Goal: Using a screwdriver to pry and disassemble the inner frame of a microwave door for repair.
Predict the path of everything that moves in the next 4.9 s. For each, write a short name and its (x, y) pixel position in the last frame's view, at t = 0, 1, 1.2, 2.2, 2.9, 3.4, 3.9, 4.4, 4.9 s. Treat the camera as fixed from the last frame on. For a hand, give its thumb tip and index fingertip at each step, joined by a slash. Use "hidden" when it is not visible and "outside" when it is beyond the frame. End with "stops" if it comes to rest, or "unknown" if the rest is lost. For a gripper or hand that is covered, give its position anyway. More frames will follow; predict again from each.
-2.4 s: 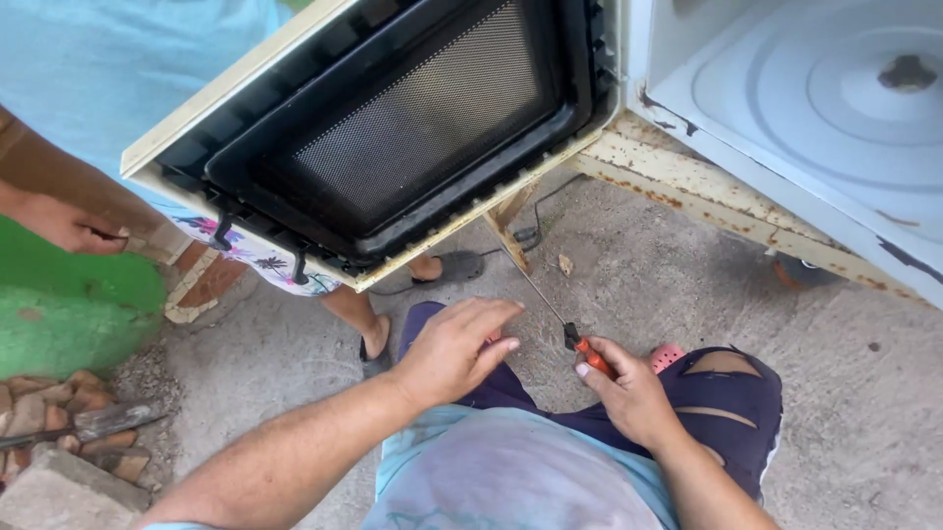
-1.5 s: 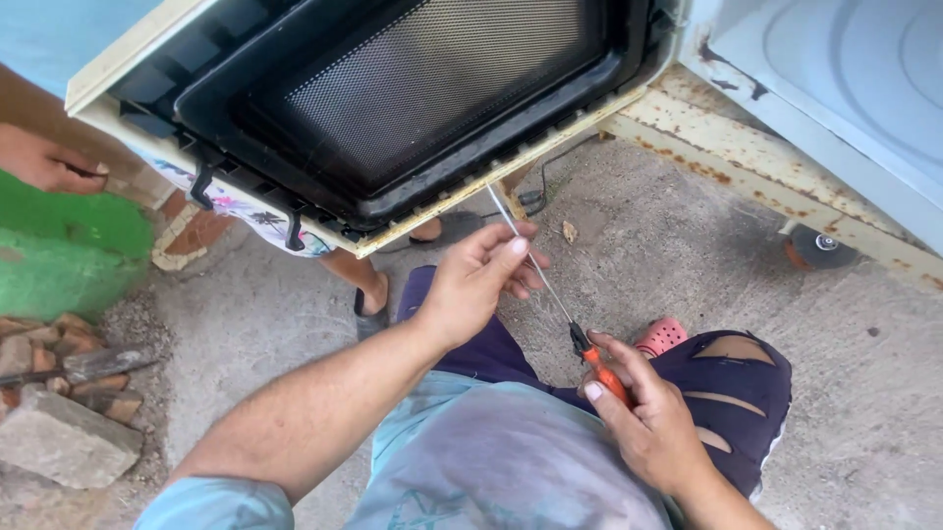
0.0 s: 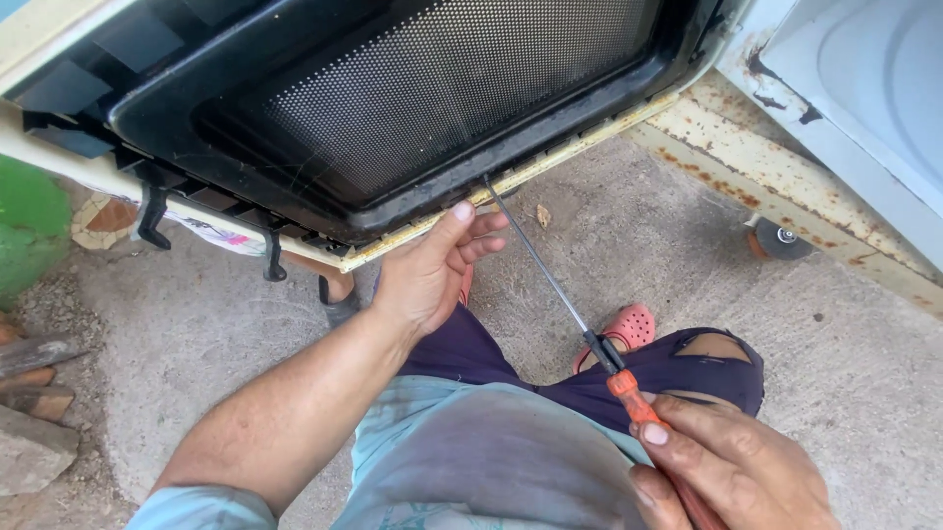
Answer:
orange-handled screwdriver: (597, 344) (608, 342) (618, 338) (540, 435) (474, 434) (484, 426) (479, 407) (464, 391) (467, 388)
microwave door with mesh window: (435, 81) (442, 83) (436, 100) (329, 196) (334, 166) (348, 157) (373, 154) (353, 149) (347, 154)
left hand: (466, 210)/(482, 216) (475, 213)/(492, 214) (473, 214)/(494, 214) (373, 317)/(408, 287) (383, 295)/(406, 283) (391, 285)/(413, 284) (402, 275)/(424, 278) (393, 272)/(420, 278) (396, 276)/(419, 261)
right hand: (632, 467)/(652, 422) (650, 477)/(666, 427) (674, 484)/(672, 413) outside/(589, 515) outside/(504, 513) outside/(519, 487) (505, 476)/(511, 404) (463, 400)/(445, 371) (467, 397)/(450, 368)

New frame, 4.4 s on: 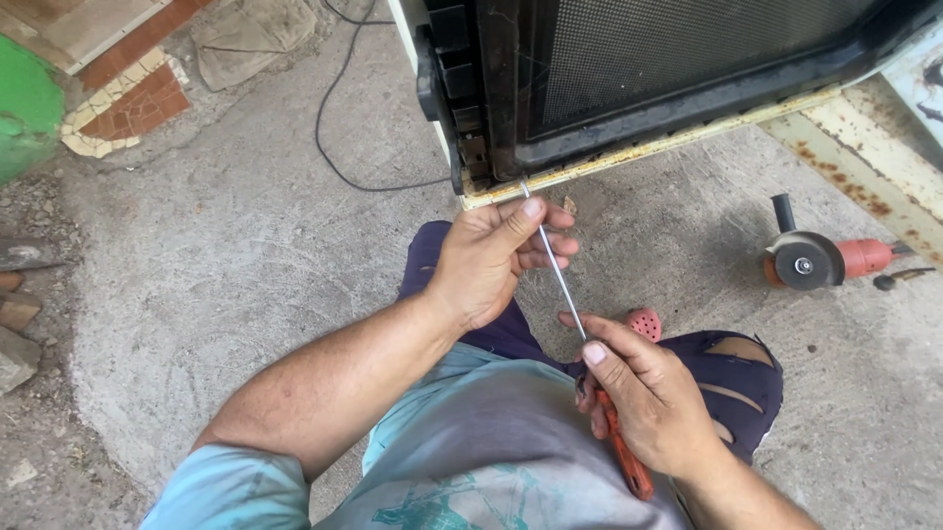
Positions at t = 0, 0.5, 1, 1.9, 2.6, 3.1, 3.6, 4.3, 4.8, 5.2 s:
orange-handled screwdriver: (585, 342) (585, 340) (583, 340) (587, 343) (583, 331) (576, 318) (590, 322) (586, 323) (585, 339) (614, 345)
microwave door with mesh window: (663, 37) (656, 44) (653, 49) (659, 49) (661, 54) (652, 58) (650, 60) (665, 69) (668, 50) (658, 41)
left hand: (539, 207)/(560, 219) (545, 212)/(565, 202) (542, 205)/(563, 203) (537, 229)/(560, 217) (534, 215)/(550, 217) (534, 211)/(542, 213) (508, 206)/(494, 175) (488, 214)/(484, 173) (490, 210)/(488, 173) (481, 201)/(480, 174)
right hand: (589, 349)/(560, 320) (591, 348)/(562, 319) (586, 345)/(557, 320) (592, 353)/(559, 329) (573, 343)/(554, 306) (572, 333)/(563, 295) (587, 337)/(566, 301) (577, 323)/(558, 291) (580, 339)/(553, 310) (610, 352)/(578, 324)

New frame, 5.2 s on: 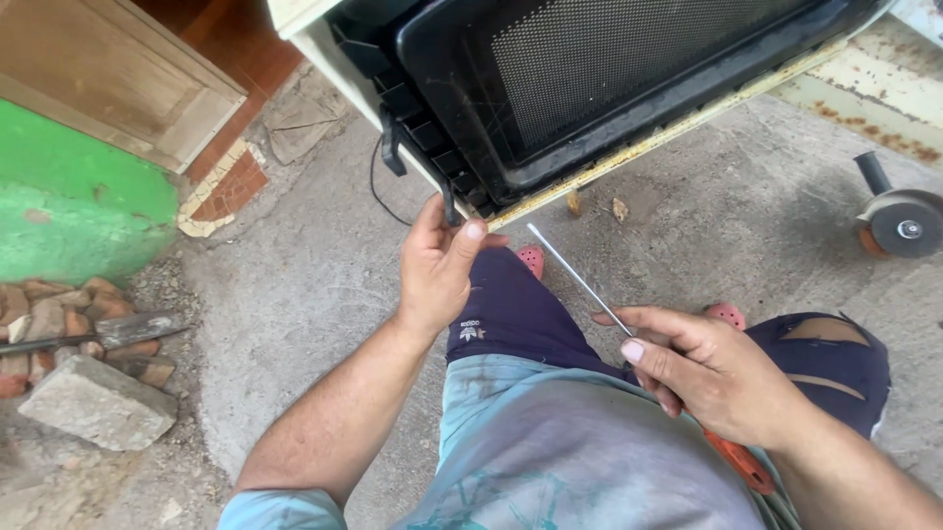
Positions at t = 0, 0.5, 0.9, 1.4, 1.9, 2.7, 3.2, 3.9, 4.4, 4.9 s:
orange-handled screwdriver: (635, 342) (675, 353) (708, 367) (697, 373) (700, 356) (684, 339) (684, 313) (684, 254) (687, 113) (727, 137)
microwave door with mesh window: (611, 52) (607, 54) (652, 23) outside outside hidden hidden hidden hidden hidden
left hand: (478, 224)/(478, 200) (475, 216)/(472, 208) (470, 213)/(462, 186) (463, 215)/(450, 181) (447, 169)/(431, 131) (433, 39)/(422, 20) outside outside outside outside
right hand: (630, 349)/(597, 325) (673, 363)/(640, 334) (704, 378)/(669, 345) (695, 390)/(668, 350) (702, 375)/(675, 336) (685, 354)/(662, 327) unknown

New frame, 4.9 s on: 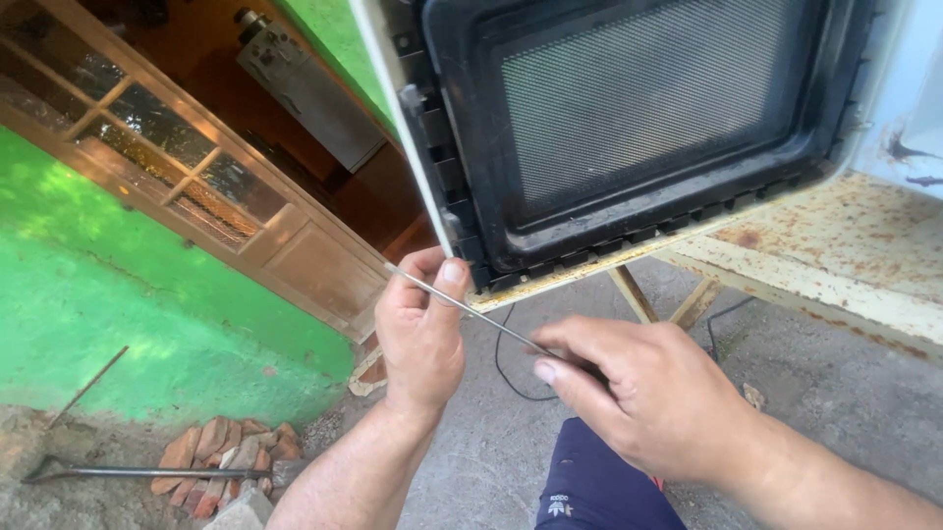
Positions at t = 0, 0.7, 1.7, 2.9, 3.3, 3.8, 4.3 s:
orange-handled screwdriver: (533, 346) (485, 230) (515, 218) (512, 196) (501, 226) (450, 251) (453, 300)
microwave door with mesh window: (641, 103) (621, 99) (615, 100) (657, 63) (657, 79) (641, 115) (620, 142)
left hand: (456, 264)/(459, 257) (461, 274)/(460, 266) (464, 283)/(458, 269) (469, 261)/(464, 254) (476, 272)/(471, 261) (479, 294)/(476, 280) (476, 310)/(477, 300)
right hand: (540, 375)/(531, 349) (451, 248)/(439, 212) (480, 265)/(474, 239) (481, 241)/(469, 219) (486, 276)/(475, 222) (467, 286)/(447, 245) (456, 316)/(451, 280)

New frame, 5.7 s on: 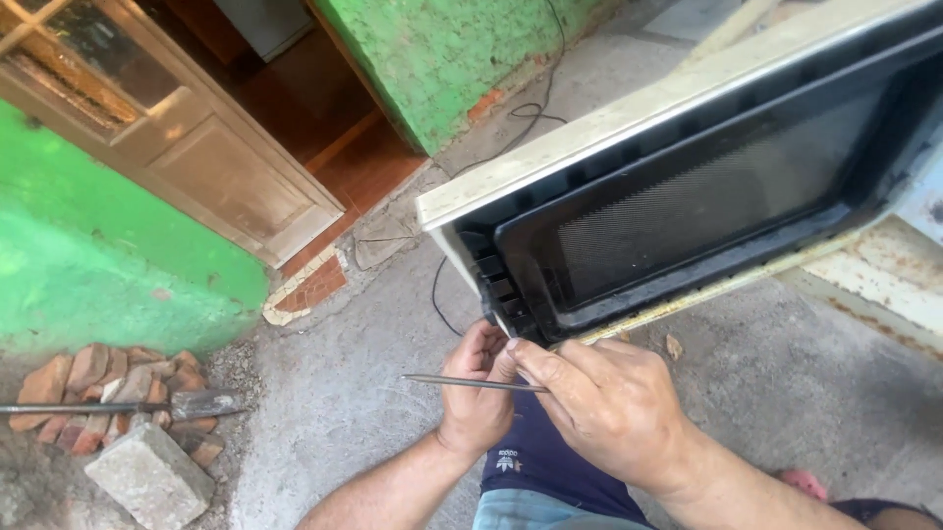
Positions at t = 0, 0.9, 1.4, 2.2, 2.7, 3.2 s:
orange-handled screwdriver: (519, 387) (538, 395) (545, 396) (547, 414) (577, 410) (763, 440)
microwave door with mesh window: (685, 206) (658, 232) (653, 245) (613, 264) (657, 242) (636, 233)
left hand: (520, 343)/(520, 327) (519, 353)/(517, 336) (507, 362)/(491, 382) (499, 379)/(484, 392) (520, 358)/(516, 349) (516, 365)/(513, 352)
right hand: (526, 368)/(519, 346) (565, 363)/(540, 340) (570, 361)/(538, 341) (566, 390)/(541, 346) (573, 412)/(562, 361) (735, 451)/(723, 419)

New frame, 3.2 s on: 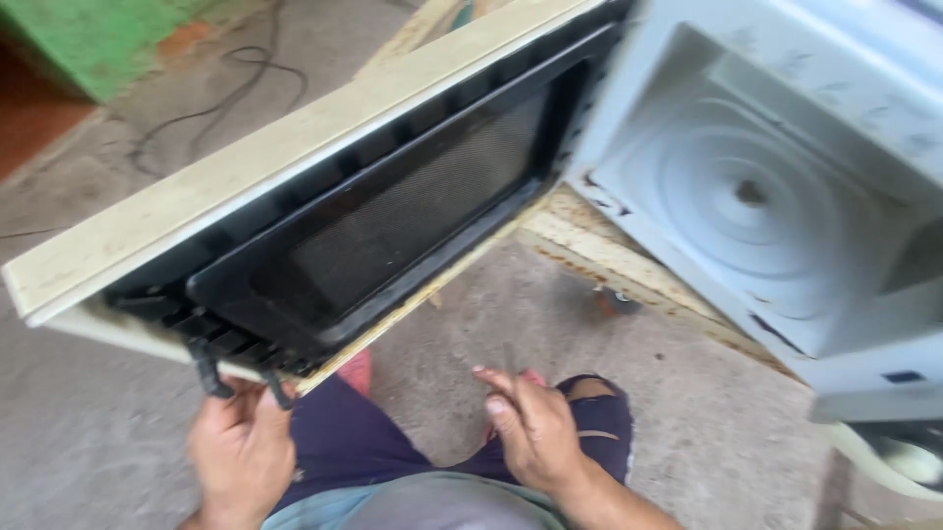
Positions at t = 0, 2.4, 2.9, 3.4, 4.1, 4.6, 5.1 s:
orange-handled screwdriver: (516, 386) (858, 492) (861, 467) (709, 451) (495, 430) (464, 399) (482, 382)
microwave door with mesh window: (390, 213) hidden (427, 237) (448, 228) (443, 215) (436, 207) (443, 216)
right hand: (499, 403)/(486, 377) (854, 459)/(839, 436) (843, 447)/(823, 415) (607, 383)/(592, 366) (492, 435)/(461, 407) (468, 404)/(439, 403) (500, 399)/(466, 388)

